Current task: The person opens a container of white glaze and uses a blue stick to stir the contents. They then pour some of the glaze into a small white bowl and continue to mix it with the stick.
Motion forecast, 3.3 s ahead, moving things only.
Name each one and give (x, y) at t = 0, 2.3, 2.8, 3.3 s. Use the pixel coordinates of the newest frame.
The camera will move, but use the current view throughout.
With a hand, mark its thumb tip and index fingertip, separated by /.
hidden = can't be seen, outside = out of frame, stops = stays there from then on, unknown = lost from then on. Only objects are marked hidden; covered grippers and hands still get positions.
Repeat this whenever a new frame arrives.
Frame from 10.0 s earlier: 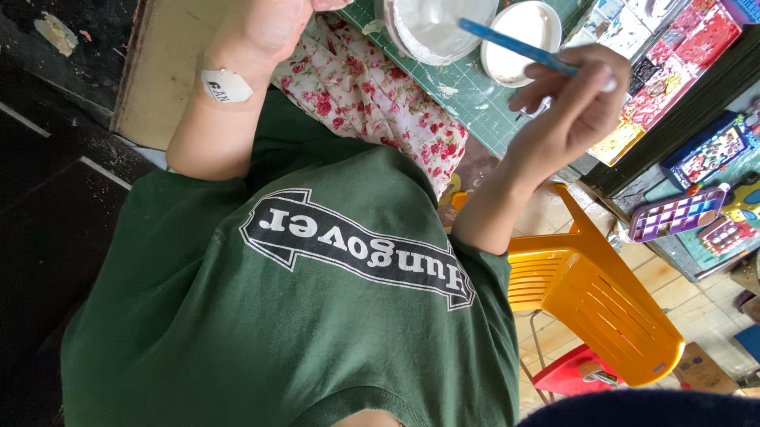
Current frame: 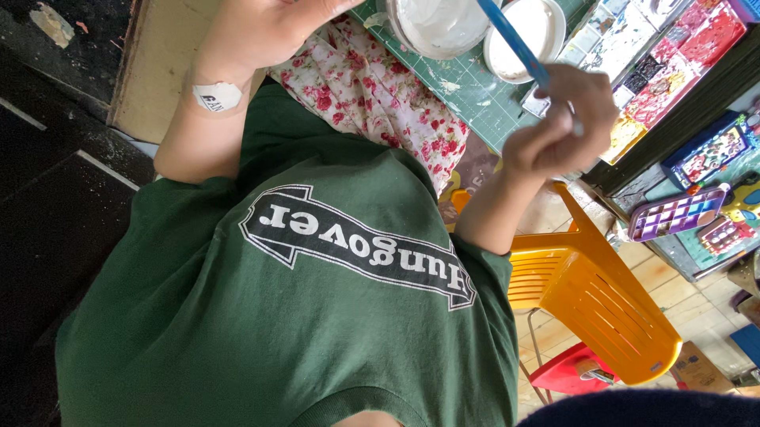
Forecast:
blue paintbrush: (520, 49) (557, 66) (537, 65) (529, 49)
right hand: (569, 103)/(558, 84) (612, 168)/(613, 133) (600, 143)/(595, 110) (596, 117)/(584, 88)

